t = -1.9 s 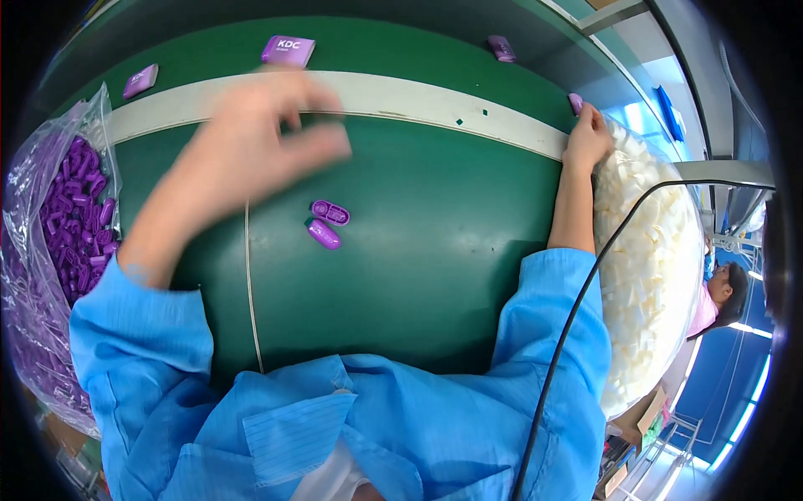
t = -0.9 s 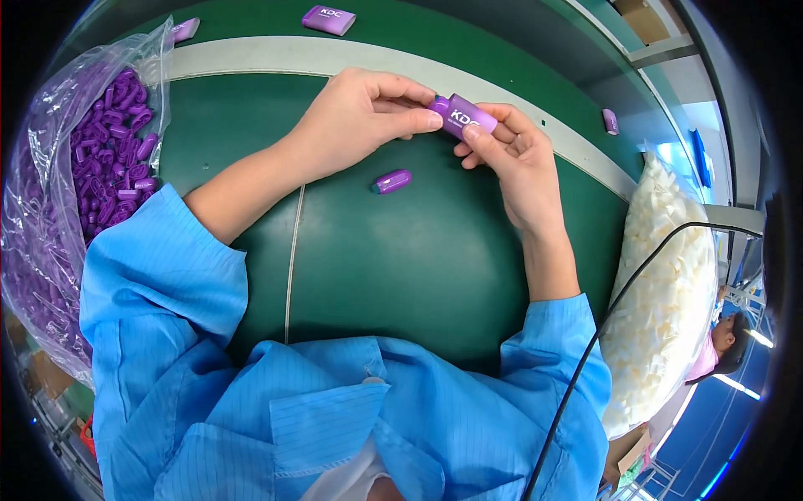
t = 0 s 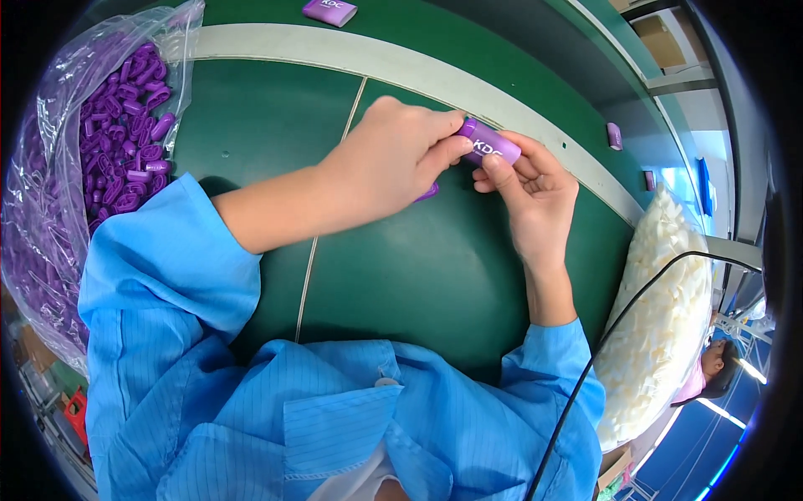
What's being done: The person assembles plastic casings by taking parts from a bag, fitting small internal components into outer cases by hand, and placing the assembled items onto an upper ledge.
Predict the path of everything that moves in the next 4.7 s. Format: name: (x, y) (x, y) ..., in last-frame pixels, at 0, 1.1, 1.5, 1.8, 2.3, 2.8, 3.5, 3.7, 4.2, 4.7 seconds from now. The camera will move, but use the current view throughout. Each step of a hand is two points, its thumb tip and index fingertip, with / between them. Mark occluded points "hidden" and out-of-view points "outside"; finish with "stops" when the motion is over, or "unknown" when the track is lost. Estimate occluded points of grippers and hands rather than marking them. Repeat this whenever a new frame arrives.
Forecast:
purple KDC case: (492, 145) outside stops
purple KDC case: (614, 135) (593, 117) (513, 145) (504, 140) (501, 149) (486, 151) (366, 12) stops
small purple oval insert: (428, 192) (428, 192) (431, 167) (483, 117) (475, 130) hidden hidden hidden hidden hidden
handful of purple oval inserts: hidden hidden hidden hidden hidden hidden hidden hidden (162, 93) (430, 131)
left hand: (462, 149)/(463, 131) (417, 198)/(441, 175) (425, 171)/(441, 164) (473, 128)/(481, 111) (467, 146)/(476, 124) (449, 159)/(469, 115) (363, 31)/(346, 27) (191, 63)/(177, 58) (213, 81)/(186, 63) (457, 185)/(455, 145)
right hand: (487, 158)/(490, 133) (579, 110)/(597, 101) (519, 143)/(502, 130) (495, 144)/(489, 125) (490, 156)/(490, 128) (477, 156)/(491, 132) (498, 90)/(499, 76) (493, 87)/(489, 75) (488, 93)/(485, 83) (502, 110)/(494, 100)

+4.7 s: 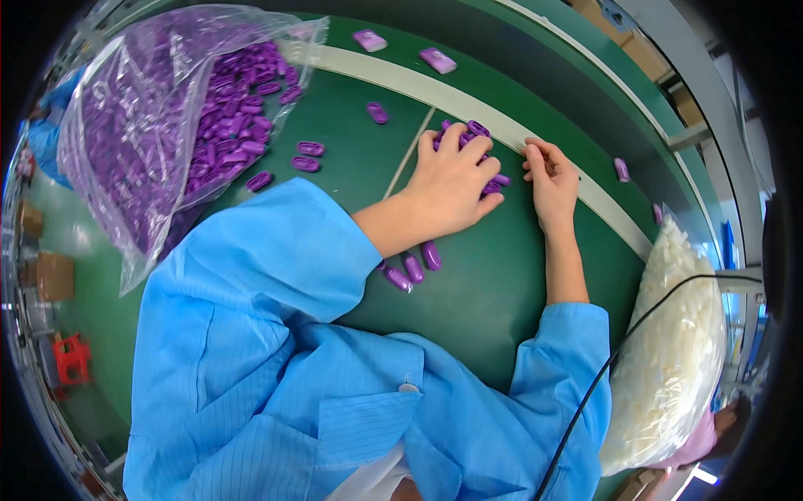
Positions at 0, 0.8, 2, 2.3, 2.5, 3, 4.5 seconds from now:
purple KDC case: (621, 169) (621, 169) (545, 135) (553, 125) (550, 130) (544, 129) (541, 117)
handful of purple oval inserts: (474, 153) (483, 213) stops
small purple oval insert: hidden hidden (481, 99) (523, 124) (523, 123) (526, 132) (523, 120)
left hand: (491, 199)/(492, 167) (418, 127)/(428, 108) (483, 88)/(489, 92) (525, 107)/(530, 113) (527, 127)/(535, 120) (522, 138)/(530, 124) (521, 136)/(529, 105)
right hand: (530, 148)/(526, 142) (575, 153)/(573, 152) (533, 144)/(529, 137) (553, 134)/(546, 127) (550, 141)/(544, 132) (536, 148)/(539, 134) (535, 139)/(537, 128)

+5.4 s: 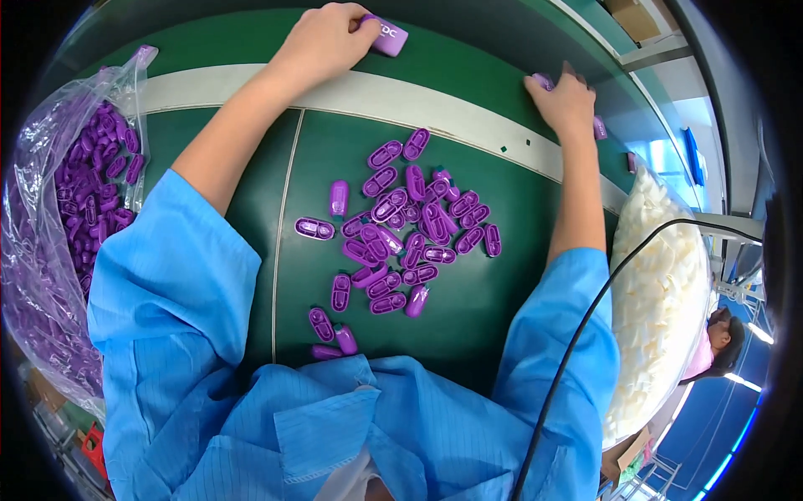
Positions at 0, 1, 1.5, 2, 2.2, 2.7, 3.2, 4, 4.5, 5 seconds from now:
purple KDC case: (386, 36) (139, 54) stops
purple KDC case: (542, 83) (446, 113) (447, 121) (438, 124) (442, 94) (372, 42) (195, 42) stops
purple KDC case: (600, 128) (600, 128) (600, 128) (600, 128) (600, 128) (547, 84) (450, 120) (449, 119) (444, 98) (292, 35)
purple KDC case: (631, 162) (631, 162) (631, 162) (631, 162) (631, 162) (631, 162) (631, 162) (631, 162) (631, 162) (568, 103)
small purple oval insert: (417, 143) (423, 95) (433, 103) hidden hidden hidden hidden hidden hidden hidden
small purple oval insert: (385, 154) (385, 154) (385, 154) (385, 154) (385, 154) (385, 154) (399, 134) (421, 107) hidden hidden
left hand: (375, 25)/(368, 23) (414, 110)/(436, 88) (429, 114)/(435, 99) (425, 130)/(432, 92) (423, 98)/(424, 70) (368, 33)/(354, 29) (399, 144)/(391, 132) (423, 126)/(430, 95) (426, 106)/(426, 72) (406, 66)/(410, 39)
right hand: (532, 75)/(561, 63) (457, 120)/(447, 108) (459, 128)/(453, 104) (447, 130)/(450, 109) (444, 109)/(450, 90) (543, 83)/(561, 72) (456, 121)/(445, 111) (450, 129)/(446, 107) (451, 110)/(451, 95) (560, 99)/(579, 94)

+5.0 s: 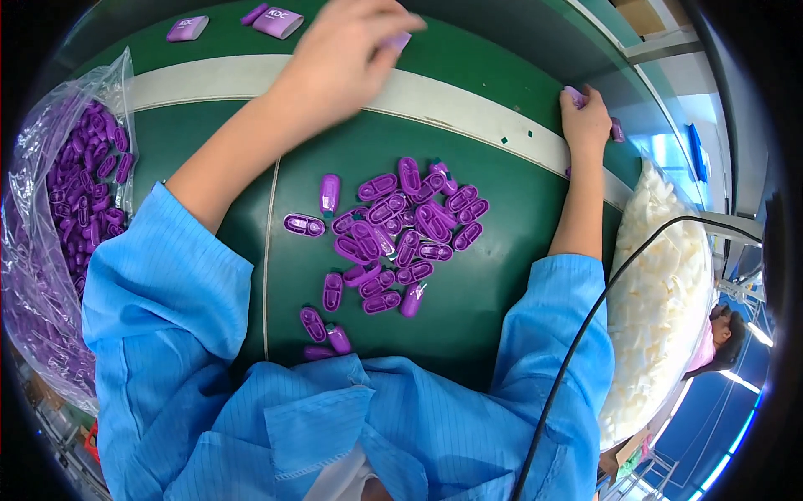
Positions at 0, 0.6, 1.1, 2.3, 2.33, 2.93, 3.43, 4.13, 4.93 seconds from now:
purple KDC case: (575, 96) (460, 118) (442, 124) (423, 47) (419, 48) (201, 39) stops
purple KDC case: (617, 130) (617, 130) (617, 130) (584, 94) (584, 93) (479, 122) (469, 108) (459, 117) (458, 117)
small purple oval insert: (378, 187) (409, 124) (417, 100) (404, 37) (401, 36) hidden hidden hidden hidden
small purple oval insert: hidden (374, 189) (374, 189) (374, 189) (374, 189) (400, 134) (420, 94) (436, 95) (438, 103)
left hand: (405, 55)/(410, 27) (421, 145)/(418, 122) (416, 111)/(432, 83) (410, 54)/(400, 37) (407, 54)/(396, 39) (373, 194)/(411, 179) (412, 117)/(424, 89) (431, 112)/(436, 89) (434, 114)/(443, 92)
right hand: (565, 92)/(585, 88) (467, 108)/(460, 105) (445, 120)/(444, 96) (552, 82)/(571, 72) (565, 86)/(584, 77) (471, 113)/(471, 104) (471, 110)/(463, 100) (458, 129)/(452, 109) (454, 135)/(455, 105)

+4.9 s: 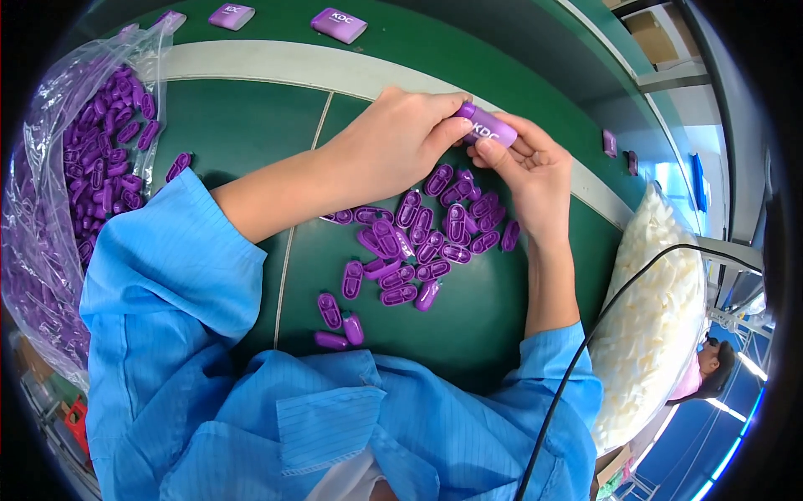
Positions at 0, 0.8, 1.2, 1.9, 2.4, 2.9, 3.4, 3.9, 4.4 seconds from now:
purple KDC case: (487, 128) (481, 131) (470, 80) (457, 68) (489, 106) (495, 115) (491, 118) (495, 117) (489, 120)
small purple oval insert: (465, 113) (461, 115) (440, 54) (446, 45) (470, 79) (469, 95) (458, 105) (468, 99) (465, 108)
left hand: (464, 123)/(472, 104) (465, 137)/(473, 95) (443, 71)/(445, 50) (447, 56)/(438, 50) (456, 81)/(467, 73) (456, 104)/(465, 87) (460, 121)/(468, 100) (459, 110)/(467, 95) (453, 128)/(466, 95)
right hand: (478, 144)/(481, 117) (477, 141)/(486, 115) (500, 101)/(518, 87) (449, 81)/(463, 64) (473, 118)/(477, 91) (480, 126)/(486, 101) (476, 129)/(480, 110) (480, 128)/(480, 107) (473, 136)/(480, 115)

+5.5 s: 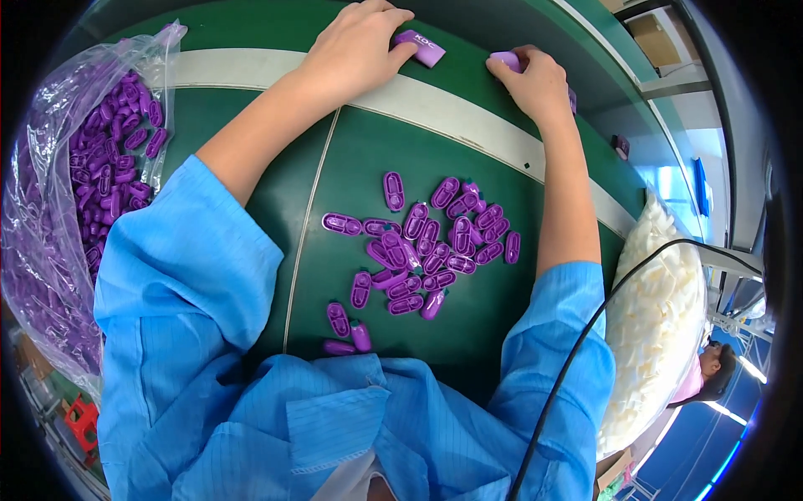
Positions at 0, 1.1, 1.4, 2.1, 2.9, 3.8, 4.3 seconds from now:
purple KDC case: (420, 49) (375, 38) stops
purple KDC case: (506, 61) (486, 130) (487, 129) (477, 110) (415, 50) stops
purple KDC case: (572, 100) (572, 100) (572, 100) (572, 100) (491, 124) (479, 126) (481, 129)
small purple oval insert: (394, 190) (462, 104) (465, 113) hidden hidden hidden hidden
small purple oval insert: (341, 224) (341, 224) (341, 224) (341, 224) (363, 230) (456, 108) hidden
left hand: (410, 38)/(412, 20) (456, 118)/(464, 97) (461, 124)/(469, 107) (451, 111)/(460, 82) (350, 226)/(359, 203) (451, 119)/(457, 105) (454, 134)/(462, 103)
right hand: (497, 63)/(517, 56) (486, 135)/(482, 115) (485, 139)/(485, 115) (474, 118)/(478, 99) (502, 121)/(488, 114) (479, 137)/(482, 115) (471, 142)/(480, 119)

